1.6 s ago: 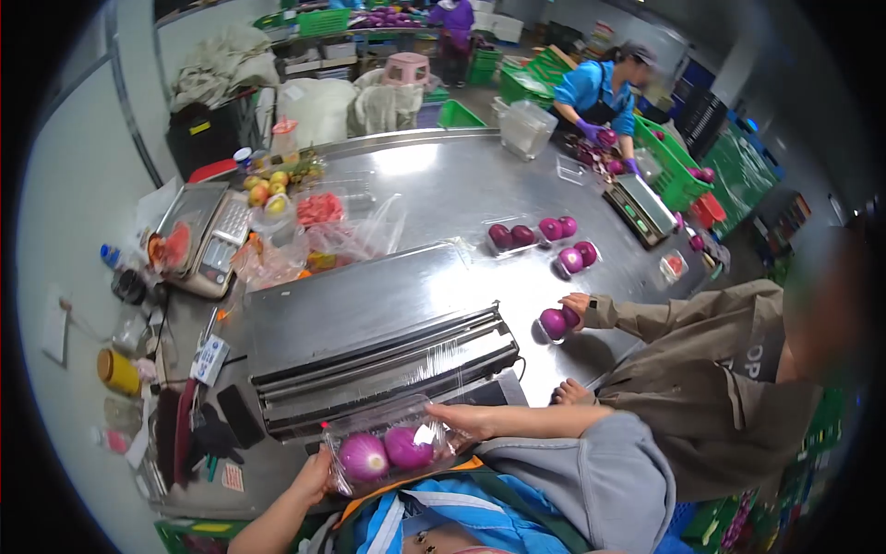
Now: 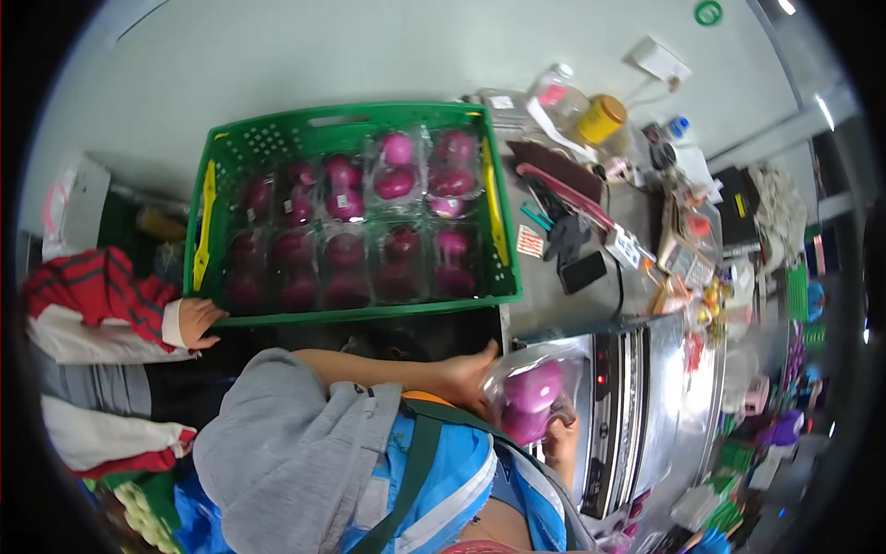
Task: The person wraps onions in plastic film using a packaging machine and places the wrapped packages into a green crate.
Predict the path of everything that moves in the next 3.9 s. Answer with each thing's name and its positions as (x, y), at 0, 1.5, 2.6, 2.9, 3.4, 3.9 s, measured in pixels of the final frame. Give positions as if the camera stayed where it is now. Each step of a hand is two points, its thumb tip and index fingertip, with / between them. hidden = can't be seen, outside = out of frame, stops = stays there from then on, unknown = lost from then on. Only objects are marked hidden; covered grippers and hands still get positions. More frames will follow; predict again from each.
left hand: (499, 342)/(525, 378) (421, 114)/(415, 90) (496, 551)/outside (498, 545)/(497, 547) (499, 553)/outside outside
right hand: (553, 422)/(555, 392) (495, 357)/(501, 345) outside outside outside outside

